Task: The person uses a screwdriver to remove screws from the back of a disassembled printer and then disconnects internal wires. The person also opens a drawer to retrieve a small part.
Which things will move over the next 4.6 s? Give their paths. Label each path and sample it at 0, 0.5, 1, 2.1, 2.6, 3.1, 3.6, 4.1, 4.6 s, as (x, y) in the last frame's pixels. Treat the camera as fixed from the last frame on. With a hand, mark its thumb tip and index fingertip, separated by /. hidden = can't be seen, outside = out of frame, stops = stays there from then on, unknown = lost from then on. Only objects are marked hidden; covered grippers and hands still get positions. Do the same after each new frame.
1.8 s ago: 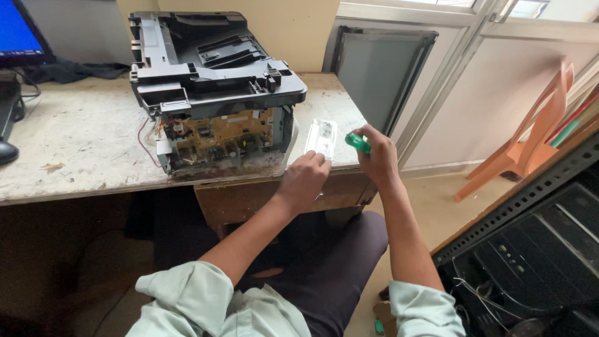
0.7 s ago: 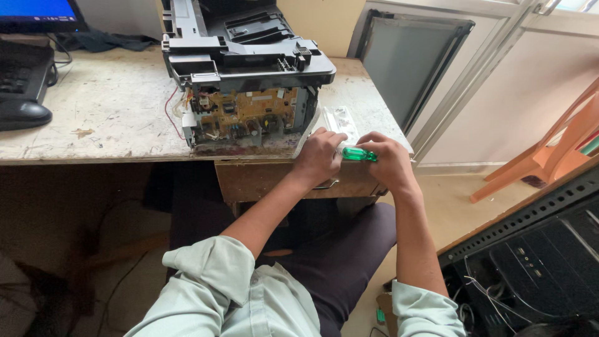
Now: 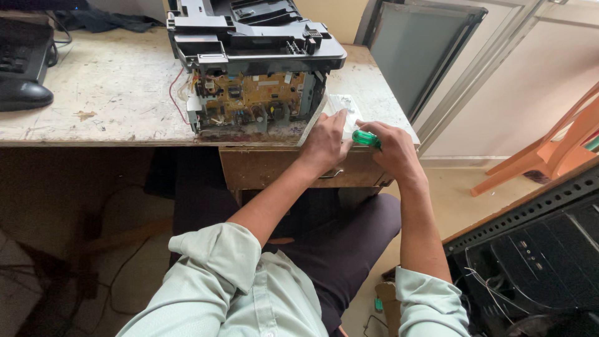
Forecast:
green-handled screwdriver: (367, 139) (370, 135) (367, 142) (368, 133) (375, 120) (376, 120) (367, 144) (369, 147) (386, 119)
clear plastic screw box: (343, 112) (341, 112) (343, 109) (349, 114) (351, 116) (352, 115) (347, 113) (349, 112) (357, 120)
left hand: (350, 141)/(343, 109) (355, 144)/(346, 103) (346, 141)/(358, 111) (348, 140)/(337, 103) (349, 139)/(338, 112) (348, 138)/(338, 114) (352, 140)/(343, 111) (356, 152)/(342, 116) (362, 148)/(345, 115)
right hand: (379, 147)/(360, 128) (375, 137)/(364, 123) (374, 143)/(365, 128) (374, 135)/(367, 122) (374, 119)/(371, 108) (374, 119)/(371, 109) (374, 147)/(360, 124) (371, 151)/(361, 130) (375, 120)/(378, 113)

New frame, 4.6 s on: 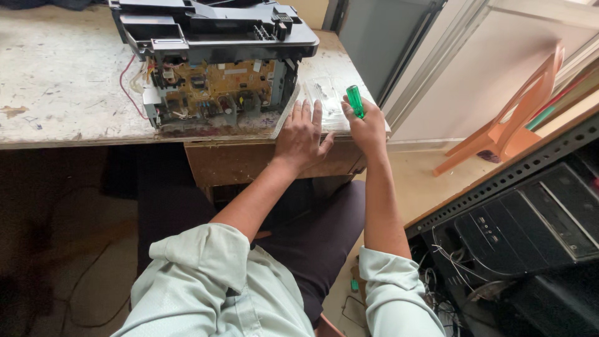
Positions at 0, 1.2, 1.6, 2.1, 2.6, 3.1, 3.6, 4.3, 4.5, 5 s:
green-handled screwdriver: (356, 103) (347, 135) (356, 134) (384, 118) (380, 130) (382, 127) (375, 126) (374, 125) (368, 126) (352, 139)
clear plastic screw box: (327, 105) (325, 102) (327, 107) (337, 111) (332, 113) (334, 110) (334, 112) (335, 114) (337, 116) (332, 119)
left hand: (333, 134)/(315, 100) (328, 136)/(314, 101) (330, 131)/(316, 90) (324, 132)/(314, 101) (338, 129)/(321, 95) (337, 139)/(328, 106) (337, 141)/(322, 104) (335, 142)/(320, 98) (331, 141)/(321, 94) (324, 147)/(315, 87)
right hand: (345, 105)/(348, 98) (338, 143)/(340, 123) (355, 124)/(361, 123) (372, 110)/(371, 115) (354, 136)/(355, 130) (353, 135)/(355, 125) (349, 136)/(353, 120) (354, 118)/(356, 127) (346, 123)/(354, 133) (334, 143)/(333, 130)

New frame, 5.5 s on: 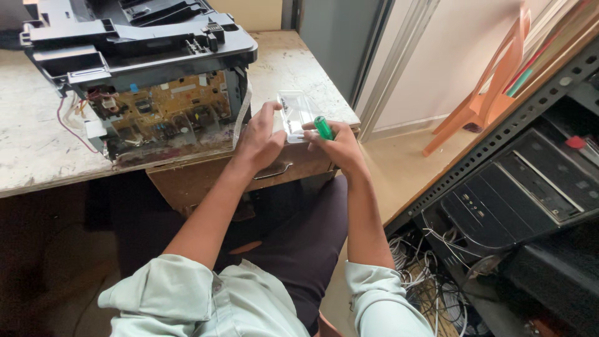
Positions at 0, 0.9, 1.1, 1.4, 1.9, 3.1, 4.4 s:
green-handled screwdriver: (324, 129) (333, 129) (337, 126) (335, 126) (338, 127) (237, 173) (202, 190)
clear plastic screw box: (298, 115) (313, 111) (311, 111) (310, 108) (307, 115) (247, 105) (247, 105)
small metal screw: hidden hidden hidden hidden hidden (179, 173) (141, 149)
left hand: (279, 134)/(276, 106) (291, 102)/(294, 102) (288, 109)/(290, 106) (290, 105)/(292, 104) (287, 106)/(288, 103) (157, 159)/(166, 158) (129, 149)/(140, 145)
right hand: (306, 134)/(304, 129) (313, 134)/(309, 127) (318, 131)/(314, 123) (316, 132)/(312, 126) (319, 132)/(313, 125) (236, 175)/(257, 158) (202, 196)/(206, 185)

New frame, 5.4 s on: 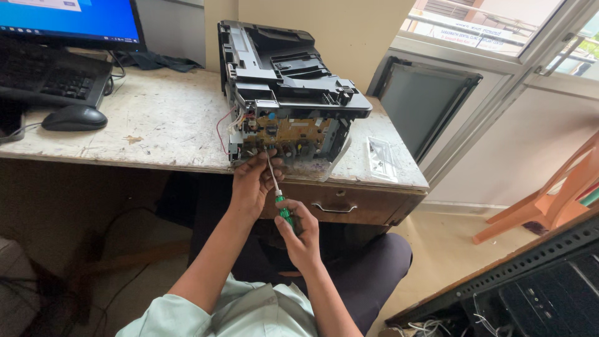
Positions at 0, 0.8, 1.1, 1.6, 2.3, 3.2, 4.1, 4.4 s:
green-handled screwdriver: (281, 202) (279, 194) (284, 193) (278, 193) (280, 193) (280, 195) (270, 194) (275, 200)
left hand: (263, 159)/(272, 154) (264, 158)/(274, 155) (268, 163)/(277, 161) (265, 162)/(274, 166) (267, 154)/(276, 166) (265, 158)/(266, 168) stops
right hand: (278, 219)/(278, 207) (275, 205)/(275, 196) (301, 190)/(281, 188) (276, 218)/(277, 192) (273, 218)/(279, 194) (275, 215)/(295, 186) (269, 223)/(274, 211) (262, 231)/(286, 213)

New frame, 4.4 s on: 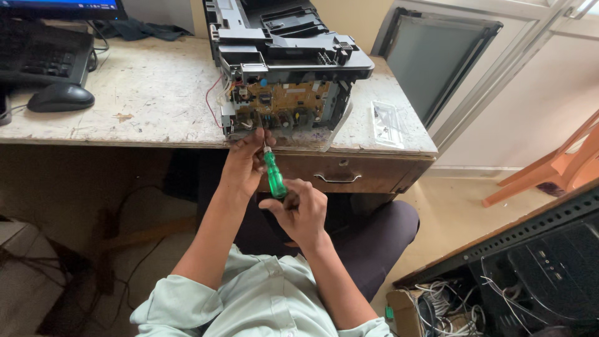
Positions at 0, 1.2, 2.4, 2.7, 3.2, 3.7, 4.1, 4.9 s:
green-handled screwdriver: (272, 170) (278, 166) (419, 176) (424, 152) (410, 121) (404, 127) (397, 120) (388, 117)
left hand: (258, 130)/(265, 136) (259, 127)/(265, 138) (306, 160)/(310, 160) (370, 187)/(377, 154) (381, 162)/(383, 137) (383, 157)/(384, 134) (386, 159)/(381, 137) (384, 158)/(377, 138)
right hand: (261, 202)/(285, 183) (269, 185)/(292, 176) (442, 159)/(438, 155) (413, 145)/(412, 134) (398, 116)/(399, 108) (394, 125)/(387, 118) (385, 126)/(375, 114) (375, 121)/(366, 112)

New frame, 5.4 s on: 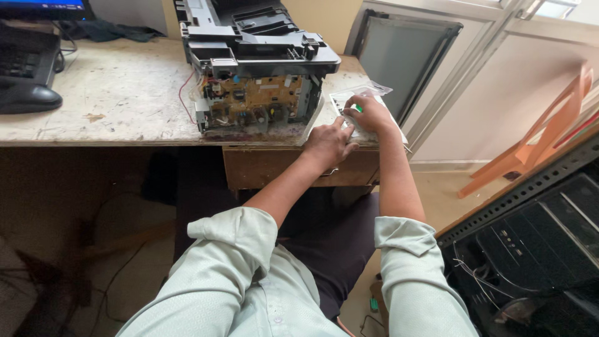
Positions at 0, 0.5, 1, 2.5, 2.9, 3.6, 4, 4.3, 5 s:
green-handled screwdriver: (358, 109) (373, 105) (382, 107) (296, 162) (243, 164) (283, 157) (293, 157) (289, 155) (268, 174)
clear plastic screw box: (346, 106) (352, 115) stops
small metal screw: hidden hidden hidden hidden hidden (222, 142) (232, 133) (231, 138) (235, 116)
left hand: (356, 147)/(349, 130) (355, 147)/(351, 127) (355, 149)/(351, 119) (266, 160)/(269, 168) (222, 166)/(229, 168) (211, 135)/(217, 136) (223, 130)/(230, 133) (223, 132)/(230, 135) (228, 110)/(239, 115)
right hand: (346, 113)/(347, 108) (355, 106)/(362, 98) (362, 108)/(367, 103) (281, 169)/(279, 159) (234, 173)/(232, 161) (280, 160)/(309, 157) (292, 162)/(322, 164) (292, 160)/(323, 159) (263, 174)/(280, 195)

